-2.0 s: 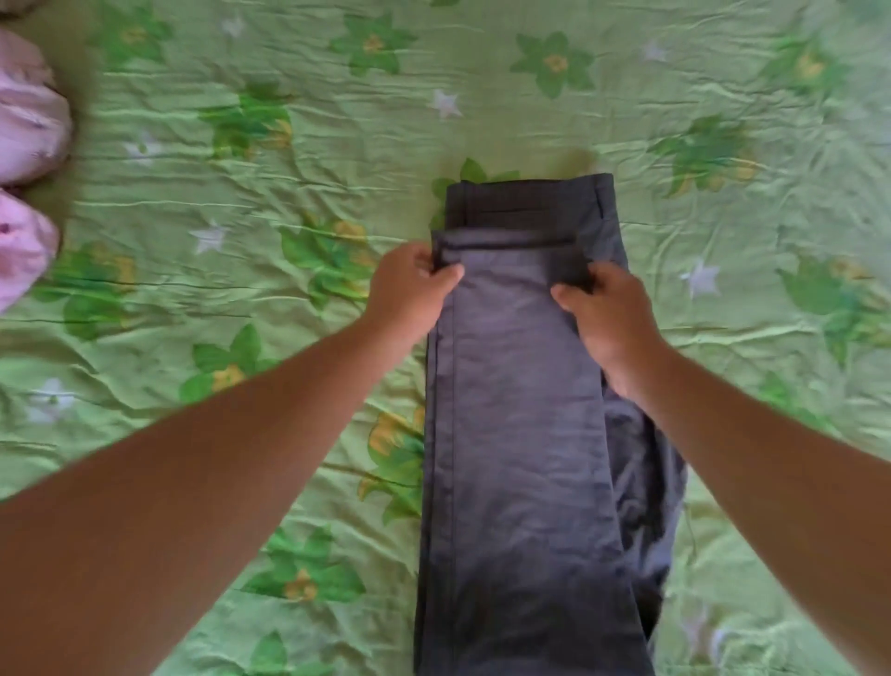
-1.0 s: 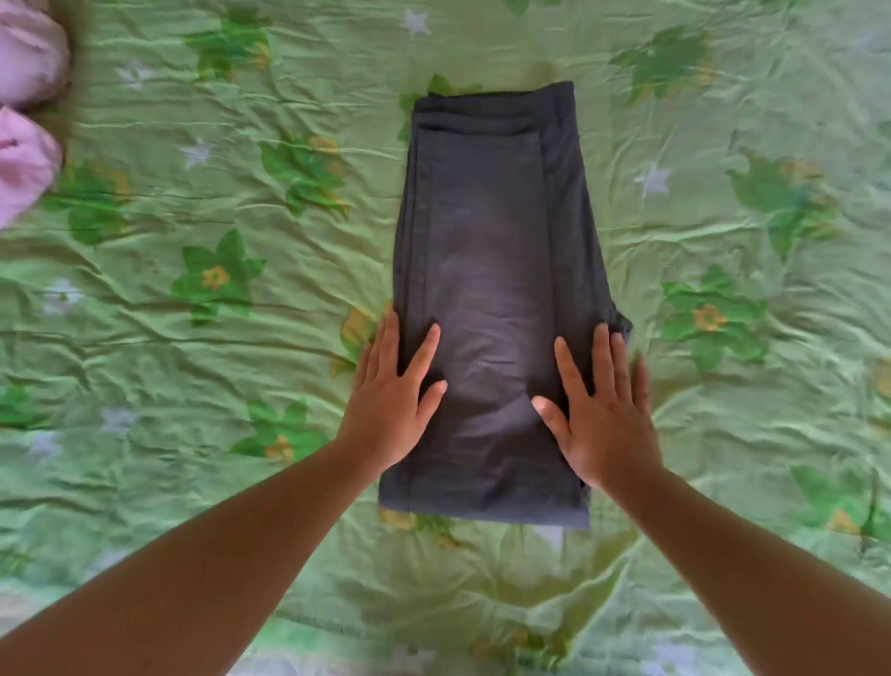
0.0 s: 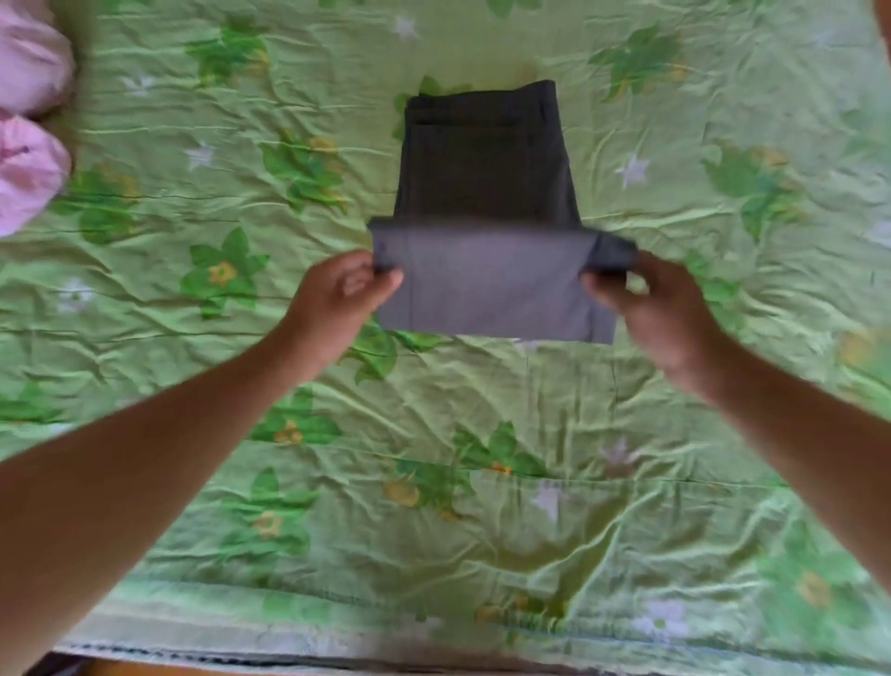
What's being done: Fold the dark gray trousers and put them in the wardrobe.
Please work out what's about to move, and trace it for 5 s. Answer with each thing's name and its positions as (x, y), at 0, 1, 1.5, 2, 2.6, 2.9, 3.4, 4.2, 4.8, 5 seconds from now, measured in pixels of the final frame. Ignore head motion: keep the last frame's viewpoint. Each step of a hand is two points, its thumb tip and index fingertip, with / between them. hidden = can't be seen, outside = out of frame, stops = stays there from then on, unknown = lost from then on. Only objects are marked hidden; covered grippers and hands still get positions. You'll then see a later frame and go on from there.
dark gray trousers: (490, 230) (481, 406) (481, 363) (472, 364) (483, 373) (481, 373) (495, 189) (485, 327) stops
left hand: (407, 271)/(391, 284) (417, 498)/(423, 485) (405, 344)/(398, 339) (435, 417)/(423, 361) (435, 315)/(423, 263) (412, 305)/(399, 297) (394, 168)/(404, 125) (465, 343)/(454, 295) (438, 350)/(400, 297) (424, 362)/(415, 317)
right hand: (580, 275)/(585, 261) (546, 494)/(539, 490) (523, 320)/(529, 318) (483, 385)/(495, 331) (465, 320)/(478, 264) (504, 303)/(514, 277) (605, 159)/(607, 113) (477, 329)/(487, 268) (512, 346)/(545, 294) (523, 349)/(522, 314)

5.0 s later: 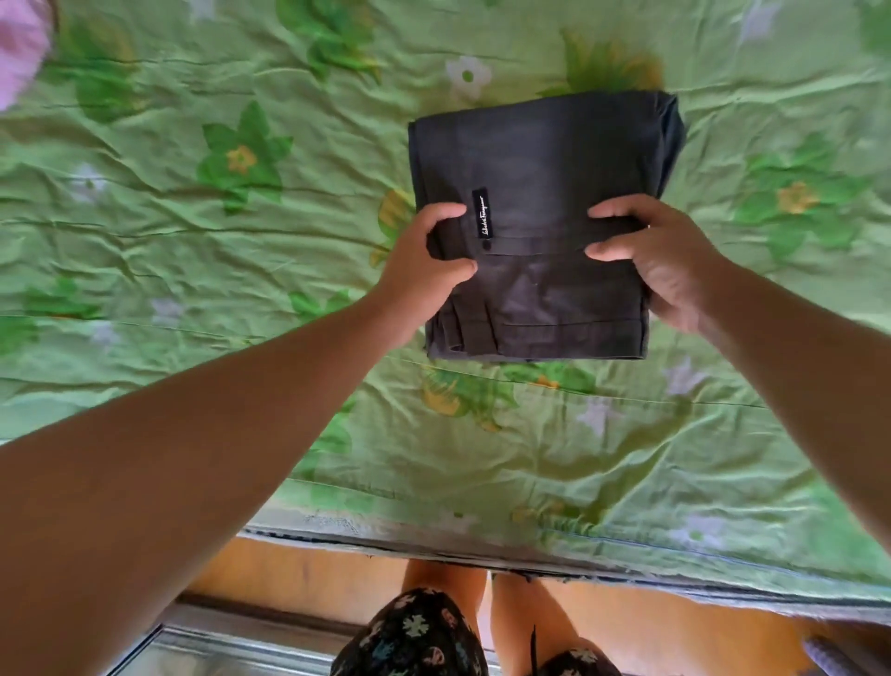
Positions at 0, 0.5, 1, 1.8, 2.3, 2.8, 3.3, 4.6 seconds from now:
dark gray trousers: (540, 226) outside hidden hidden hidden hidden hidden hidden
left hand: (471, 268)/(462, 216) (816, 97)/outside unknown
right hand: (585, 256)/(588, 215) outside unknown

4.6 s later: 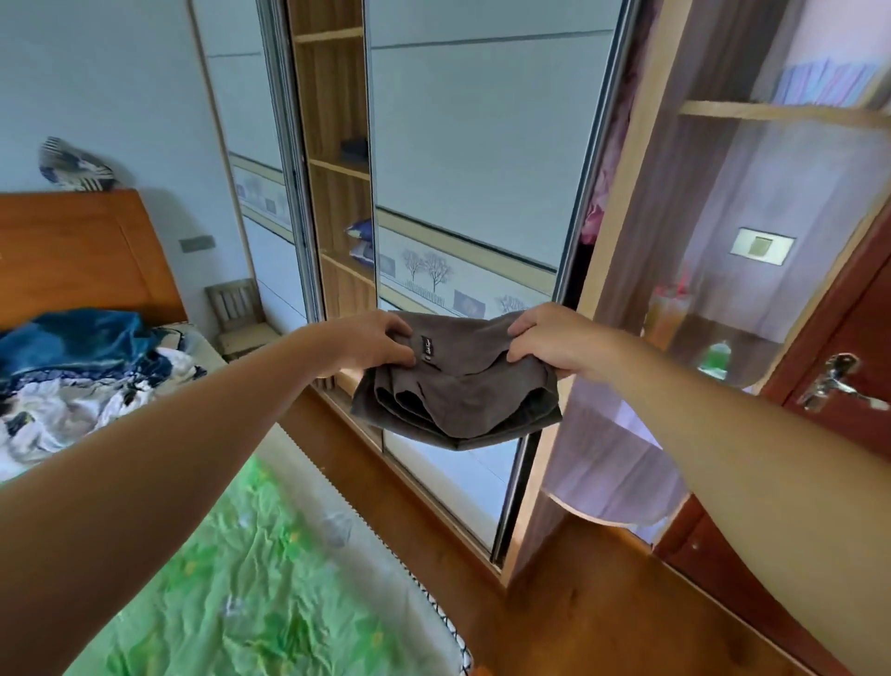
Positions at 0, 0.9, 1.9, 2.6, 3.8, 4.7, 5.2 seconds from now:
dark gray trousers: (459, 376) (393, 254) (288, 146) (317, 125) (424, 142) (411, 139) (377, 123)
left hand: (423, 361)/(419, 336) (345, 270)/(334, 263) (266, 157)/(264, 152) (319, 131)/(323, 126) (416, 145)/(421, 146) (410, 142)/(417, 146) (318, 133)/(319, 138)
right hand: (513, 357)/(522, 340) (394, 254)/(388, 254) (305, 151)/(305, 151) (350, 131)/(355, 129) (439, 148)/(444, 151) (416, 140)/(433, 147) (336, 131)/(344, 137)

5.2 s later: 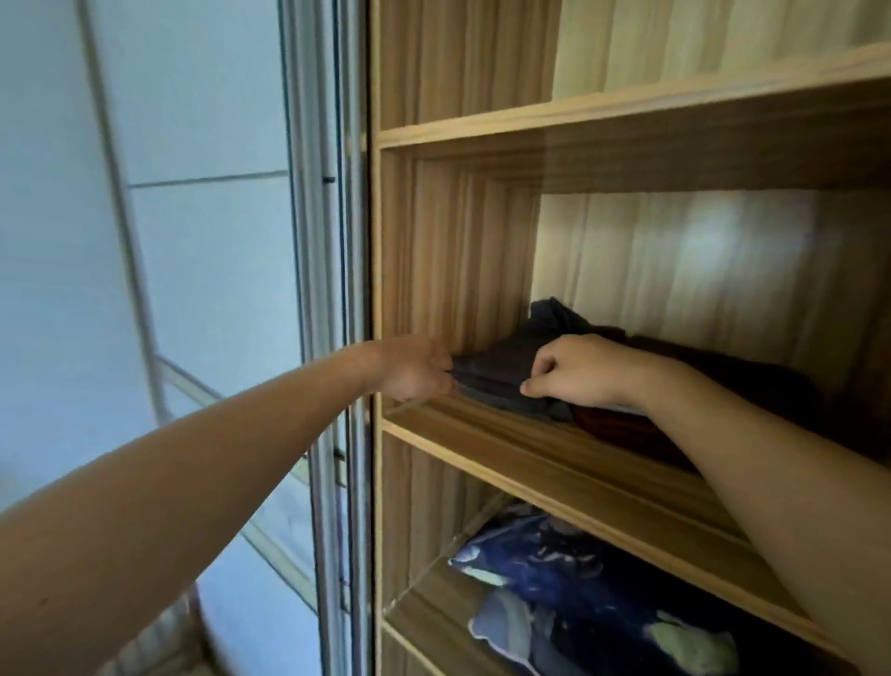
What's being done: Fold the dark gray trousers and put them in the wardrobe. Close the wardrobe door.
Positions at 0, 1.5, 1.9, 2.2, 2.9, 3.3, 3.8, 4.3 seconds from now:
white sliding wardrobe door: hidden (379, 346) (441, 311) (496, 308) (523, 370) (554, 395) (555, 390) (533, 391)
left hand: (447, 385)/(443, 391) (385, 465)/(397, 449) (401, 330)/(391, 264) (418, 346)/(419, 228) (528, 456)/(544, 314) (571, 514)/(602, 374) (604, 534)/(647, 386) (617, 559)/(651, 506)
right hand: (516, 383)/(535, 394) (393, 333)/(408, 336) (447, 249)/(443, 196) (507, 286)/(516, 155) (684, 479)/(741, 317) (762, 574)/(848, 415) (827, 600)/outside (811, 642)/(829, 569)

